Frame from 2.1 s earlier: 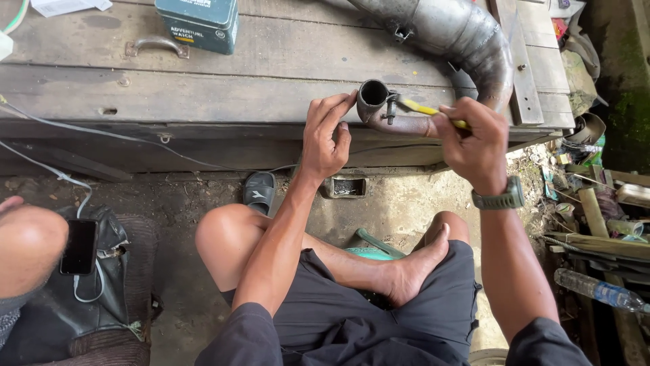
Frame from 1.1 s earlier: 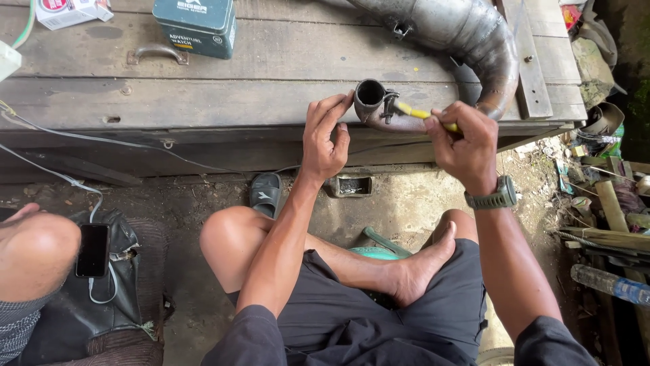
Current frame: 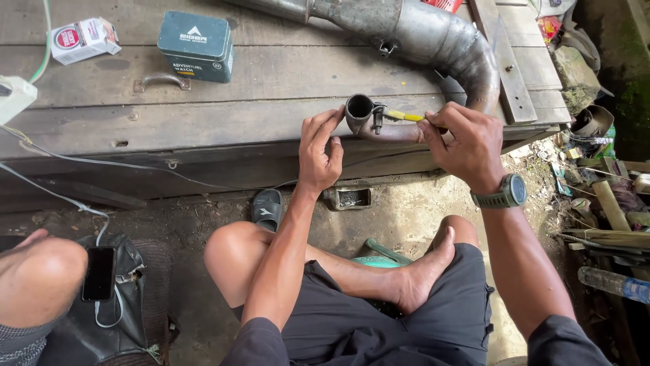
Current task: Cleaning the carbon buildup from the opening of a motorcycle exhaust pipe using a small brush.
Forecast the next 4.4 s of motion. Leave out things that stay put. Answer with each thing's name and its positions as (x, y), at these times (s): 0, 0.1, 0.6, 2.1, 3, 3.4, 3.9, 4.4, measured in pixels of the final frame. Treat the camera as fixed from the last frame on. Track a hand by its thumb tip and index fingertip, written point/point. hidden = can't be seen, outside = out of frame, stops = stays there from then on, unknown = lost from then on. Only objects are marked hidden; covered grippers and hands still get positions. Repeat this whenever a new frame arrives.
small yellow-handled brush: (413, 118) (433, 112) (406, 116) (412, 129) (406, 124) (422, 122) (416, 127) (407, 123)
right hand: (427, 118)/(434, 125) (438, 115)/(444, 124) (414, 116)/(424, 123) (420, 127)/(431, 135) (416, 123)/(426, 129) (427, 122)/(435, 129) (423, 124)/(432, 133) (417, 128)/(429, 133)

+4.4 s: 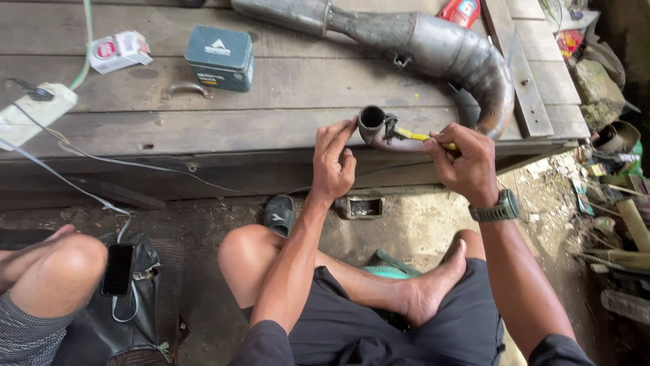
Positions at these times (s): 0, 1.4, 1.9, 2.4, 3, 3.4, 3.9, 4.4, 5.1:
right hand: (431, 142)/(443, 147) (436, 139)/(447, 151) (438, 139)/(449, 150) (435, 141)/(446, 152) (437, 138)/(448, 147) (441, 137)/(451, 143) (436, 136)/(447, 141) (444, 134)/(453, 137) (434, 123)/(449, 136)

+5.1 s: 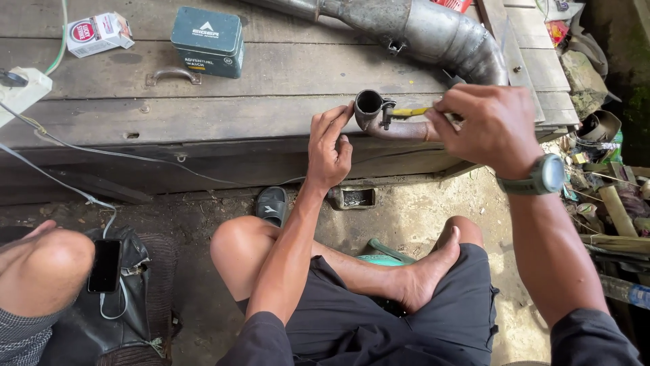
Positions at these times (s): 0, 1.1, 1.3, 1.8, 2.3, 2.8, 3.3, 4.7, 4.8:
small yellow-handled brush: (420, 111) (425, 115) (415, 119) (427, 113) (414, 118) (424, 114) (410, 120) (423, 111) (416, 119)
right hand: (429, 105)/(445, 117) (441, 116)/(450, 120) (431, 118)/(439, 121) (438, 117)/(448, 122) (427, 118)/(436, 125) (437, 116)/(446, 123) (424, 119)/(434, 124) (438, 116)/(448, 119) (430, 120)/(438, 123)

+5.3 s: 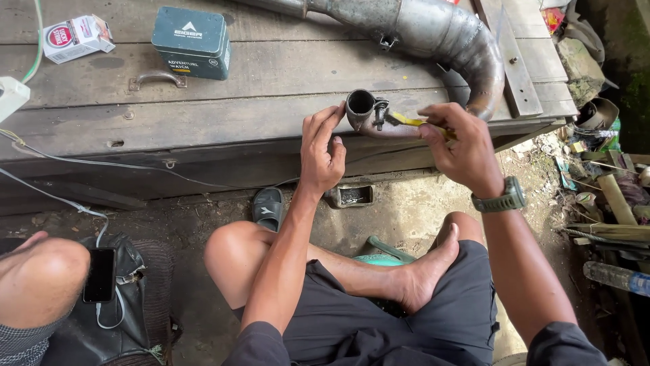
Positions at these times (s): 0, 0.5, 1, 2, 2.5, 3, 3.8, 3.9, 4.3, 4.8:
small yellow-handled brush: (416, 123) (408, 117) (406, 117) (413, 115) (402, 115) (411, 113) (397, 115) (407, 111) (403, 108) (414, 110)
left hand: (337, 140)/(347, 106) (335, 138)/(345, 104) (336, 138)/(345, 102) (349, 141)/(345, 100) (354, 146)/(343, 104) (353, 146)/(344, 102) (350, 143)/(349, 106) stops
right hand: (422, 126)/(422, 115) (412, 121)/(416, 120) (411, 118)/(415, 121) (417, 118)/(426, 122) (411, 114)/(418, 117) (415, 113)/(421, 113) (410, 115)/(415, 113) (418, 113)/(423, 111) (414, 111)/(418, 109) (420, 110)/(431, 115)

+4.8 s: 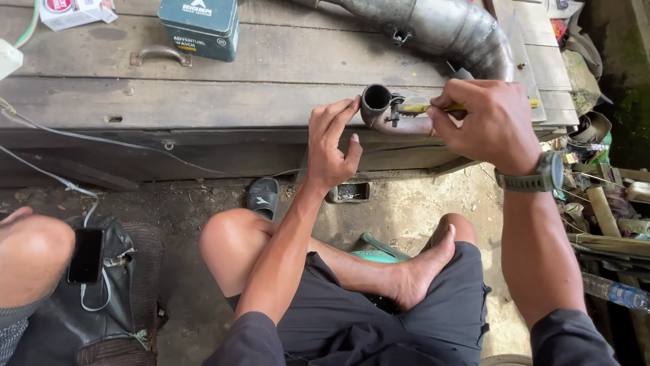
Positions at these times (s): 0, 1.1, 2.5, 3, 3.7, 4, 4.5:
small yellow-handled brush: (427, 108) (416, 110) (418, 117) (416, 113) (413, 112) (405, 113) (417, 104)
left hand: (356, 138)/(359, 100) (354, 139)/(360, 98) (350, 140)/(356, 97) stops
right hand: (432, 108)/(444, 114) (421, 115)/(429, 118) (422, 117)/(430, 121) (420, 113)/(430, 118) (420, 110)/(429, 115) (414, 112)/(424, 115) (430, 109)/(436, 108)

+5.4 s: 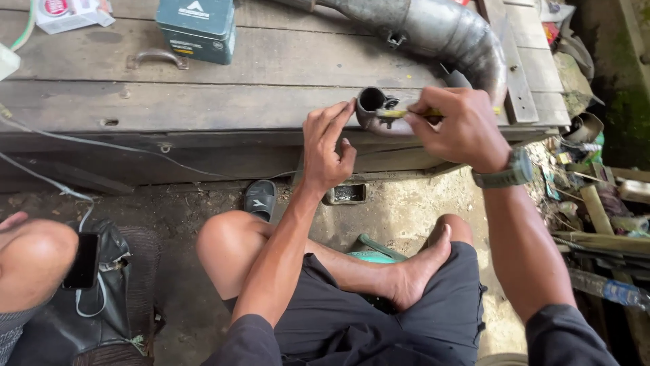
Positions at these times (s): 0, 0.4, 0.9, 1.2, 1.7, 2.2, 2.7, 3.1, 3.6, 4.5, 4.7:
small yellow-handled brush: (402, 114) (398, 106) (406, 105) (405, 108) (421, 104) (409, 110) (401, 115) (407, 110) (401, 105) (424, 101) (411, 98)
right hand: (413, 118)/(420, 112) (411, 112)/(418, 107) (420, 107)/(430, 109) (421, 111)/(425, 110) (431, 108)/(437, 108) (417, 110)/(422, 109) (411, 115)/(418, 112) (416, 115)/(423, 115) (412, 106)/(421, 109) (424, 105)/(432, 104) (420, 101)/(427, 101)

